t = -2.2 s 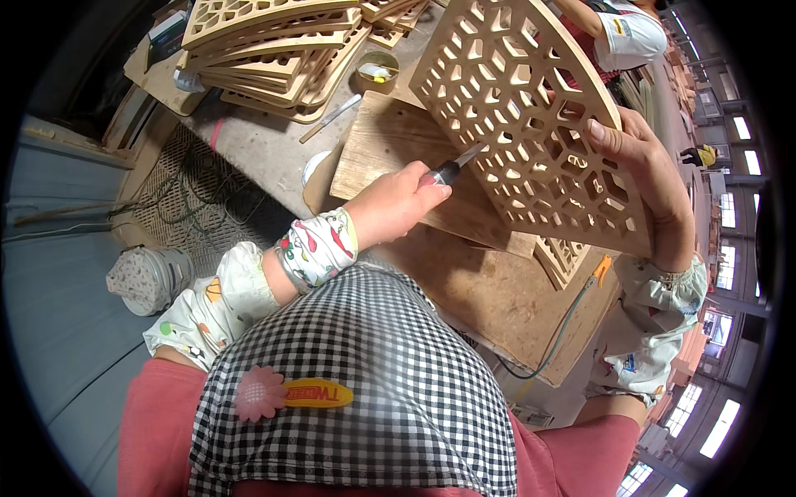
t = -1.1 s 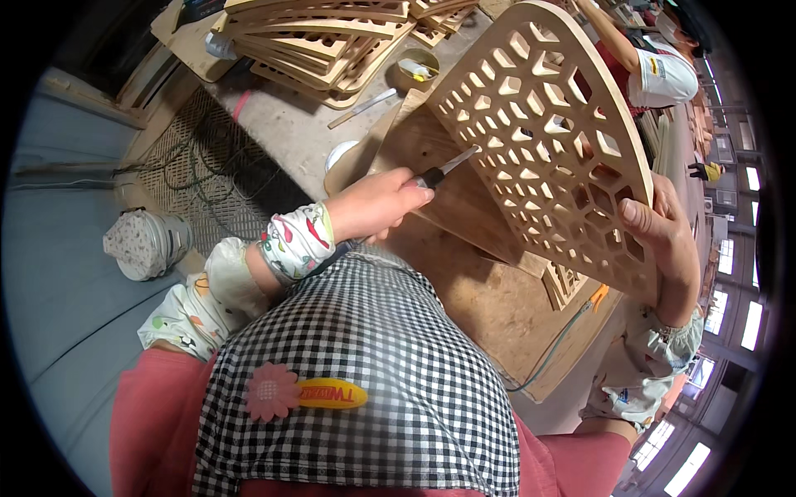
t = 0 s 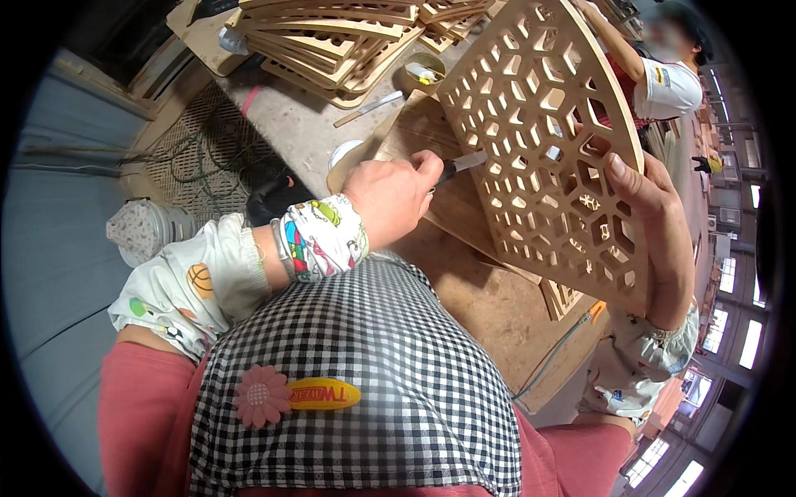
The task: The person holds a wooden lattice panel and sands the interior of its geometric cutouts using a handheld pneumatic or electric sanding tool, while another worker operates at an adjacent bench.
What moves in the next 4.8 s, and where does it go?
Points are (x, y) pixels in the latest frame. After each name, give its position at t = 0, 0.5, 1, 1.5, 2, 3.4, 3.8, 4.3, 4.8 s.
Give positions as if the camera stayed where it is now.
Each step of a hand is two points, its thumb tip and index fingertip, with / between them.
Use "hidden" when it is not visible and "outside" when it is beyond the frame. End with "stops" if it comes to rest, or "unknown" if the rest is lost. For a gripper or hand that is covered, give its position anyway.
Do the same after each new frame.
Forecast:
wooden lattice panel: (549, 149) (561, 154) (545, 143) (533, 130) (527, 126) (539, 134) (539, 123) (525, 123) (526, 130)
red and black handheld sanding tool: (425, 178) (415, 182) (430, 174) (405, 195) (410, 184) (409, 196) (413, 188) (392, 208) (359, 168)
left hand: (420, 199)/(416, 165) (421, 200)/(405, 178) (432, 191)/(420, 168) (409, 213)/(395, 189) (416, 193)/(404, 185) (417, 198)/(414, 205) (417, 191)/(409, 208) (395, 205)/(397, 220) (364, 176)/(356, 169)
right hand: (609, 159)/(591, 152) (613, 154)/(595, 157) (605, 165)/(585, 155) (597, 163)/(580, 154) (625, 163)/(634, 198) (630, 147)/(640, 192) (625, 145)/(639, 193) (629, 155)/(637, 199) (633, 165)/(640, 196)

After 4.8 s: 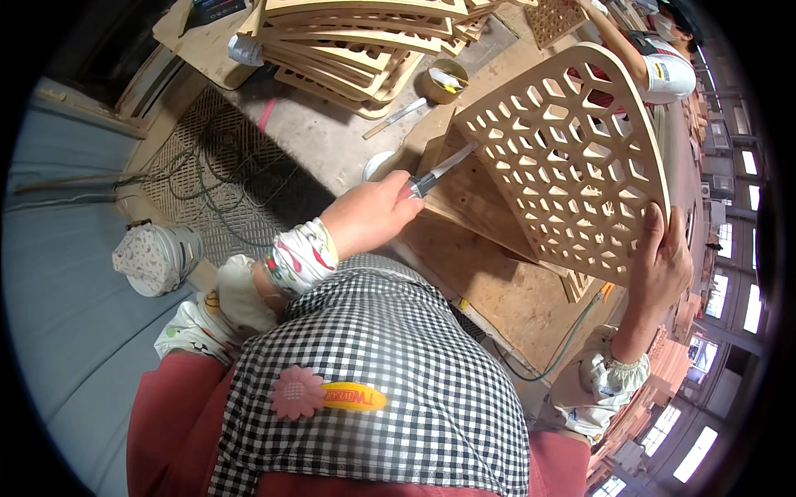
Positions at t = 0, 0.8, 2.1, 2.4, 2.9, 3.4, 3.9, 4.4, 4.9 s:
wooden lattice panel: (567, 162) (578, 171) (589, 193) (583, 184) stops
red and black handheld sanding tool: (407, 193) (375, 251) (454, 249) (466, 230) (467, 244) (481, 237) (473, 248) (491, 247) (491, 256)
left hand: (415, 202)/(401, 192) (382, 269)/(387, 239) (466, 255)/(456, 258) (480, 238)/(471, 236) (480, 257)/(467, 238) (498, 246)/(485, 248) (485, 261)/(480, 256) (500, 261)/(494, 244) (498, 263)/(486, 273)
right hand: (656, 202)/(658, 223) (656, 249)/(657, 261) (649, 230)/(654, 261) (649, 243)/(653, 272) (652, 239)/(653, 270) (656, 238)/(655, 267) (649, 242)/(653, 275) (644, 250)/(650, 282) (646, 249)/(649, 276)

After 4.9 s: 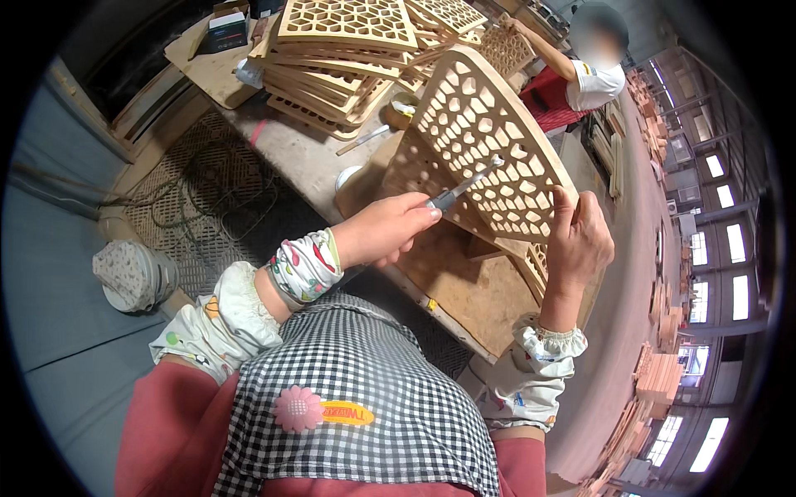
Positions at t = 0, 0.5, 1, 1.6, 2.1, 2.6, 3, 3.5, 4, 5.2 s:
red and black handheld sanding tool: (425, 210) (417, 189) (388, 230) (395, 198) (404, 187) (402, 188) (405, 187) (378, 178) (369, 178) (378, 174)
left hand: (431, 213)/(425, 227) (424, 208)/(410, 171) (401, 245)/(396, 225) (403, 209)/(392, 192) (414, 194)/(396, 188) (413, 193)/(398, 188) (416, 191)/(402, 196) (389, 184)/(381, 171) (381, 171)/(373, 189) (392, 172)/(384, 184)

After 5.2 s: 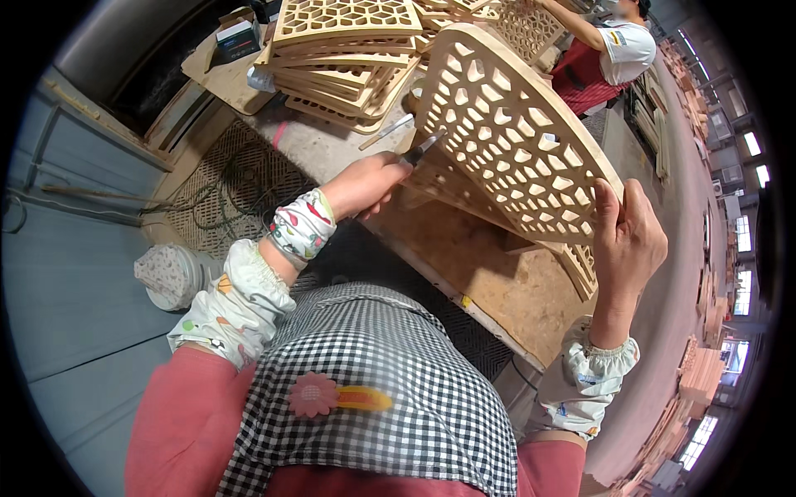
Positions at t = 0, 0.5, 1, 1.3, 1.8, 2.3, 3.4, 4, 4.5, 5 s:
wooden lattice panel: (512, 139) (527, 145) (523, 150) (522, 157) (528, 163) (527, 165) (529, 161) (527, 164) (527, 161) (532, 154)
red and black handheld sanding tool: (393, 171) (365, 224) (440, 274) (459, 263) (456, 277) (477, 267) (471, 282) (479, 279) (488, 280) (459, 278)
left hand: (407, 168)/(401, 182) (382, 219)/(383, 224) (450, 292)/(459, 260) (476, 276)/(471, 278) (469, 289)/(469, 285) (493, 274)/(482, 284) (484, 285)/(487, 292) (491, 294)/(498, 283) (500, 294)/(503, 284) (467, 296)/(471, 252)
right hand: (598, 178)/(623, 213) (609, 177)/(626, 193) (597, 245)/(612, 233) (593, 252)/(603, 237) (613, 249)/(612, 224) (605, 248)/(606, 229) (607, 246)/(609, 236) (600, 256)/(609, 250) (600, 255)/(605, 253) (601, 255)/(604, 254)

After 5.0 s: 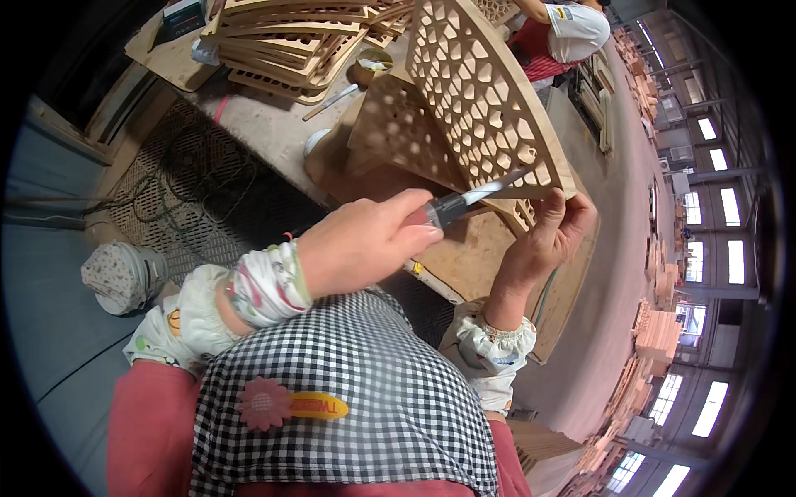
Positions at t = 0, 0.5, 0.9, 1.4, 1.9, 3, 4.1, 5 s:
wooden lattice panel: (481, 102) (482, 104) (482, 108) (483, 104) (489, 110) (460, 109) (462, 102) (465, 102)
red and black handheld sanding tool: (417, 220) (432, 227) (441, 233) (448, 213) (413, 222) (409, 200) (392, 201) (381, 205)
left hand: (427, 236)/(425, 196) (444, 234)/(450, 228) (459, 224)/(461, 240) (466, 227)/(470, 223) (427, 237)/(431, 223) (421, 202)/(414, 215) (401, 210)/(395, 193) (394, 215)/(394, 206)
right hand: (556, 191)/(557, 193) (566, 196)/(561, 194) (556, 200)/(555, 199) (550, 197)/(551, 197) (571, 199)/(570, 198) (556, 178)/(539, 160) (558, 170)/(538, 155) (546, 172)/(538, 156)

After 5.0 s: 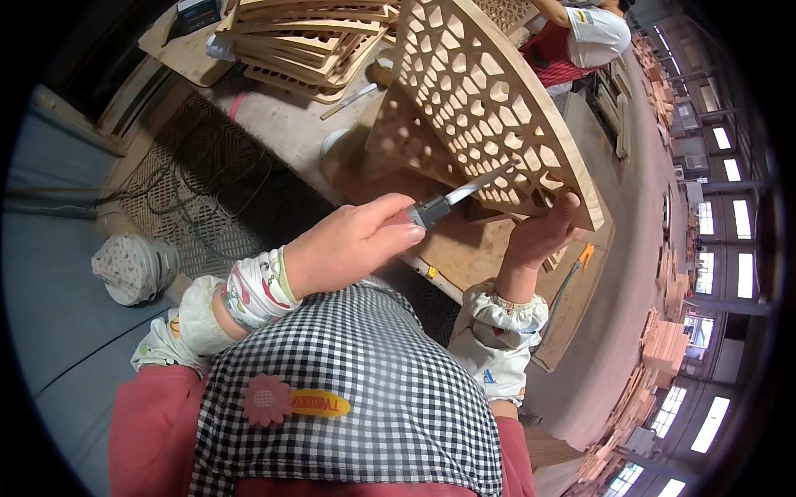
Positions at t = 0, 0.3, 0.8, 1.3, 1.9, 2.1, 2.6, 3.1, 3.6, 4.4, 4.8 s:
red and black handheld sanding tool: (400, 220) (415, 202) (433, 204) (433, 194) (417, 212) (416, 212) (426, 228) (400, 242) (432, 231) (412, 197) (416, 199)
left hand: (413, 232)/(413, 220) (425, 218)/(414, 192) (451, 217)/(436, 220) (449, 214)/(432, 186) (429, 223)/(427, 225) (430, 222)/(428, 229) (448, 199)/(458, 229) (419, 219)/(435, 245) (446, 231)/(445, 239) (423, 200)/(411, 213) (428, 202)/(420, 214)
right hand: (568, 192)/(560, 174) (557, 193)/(546, 176) (565, 193)/(553, 174) (568, 188)/(554, 171) (571, 190)/(560, 176) (564, 192)/(554, 179) (567, 200)/(558, 178) (585, 198)/(568, 176) (573, 191)/(568, 171) (586, 189)/(567, 171) (591, 188)/(569, 170)

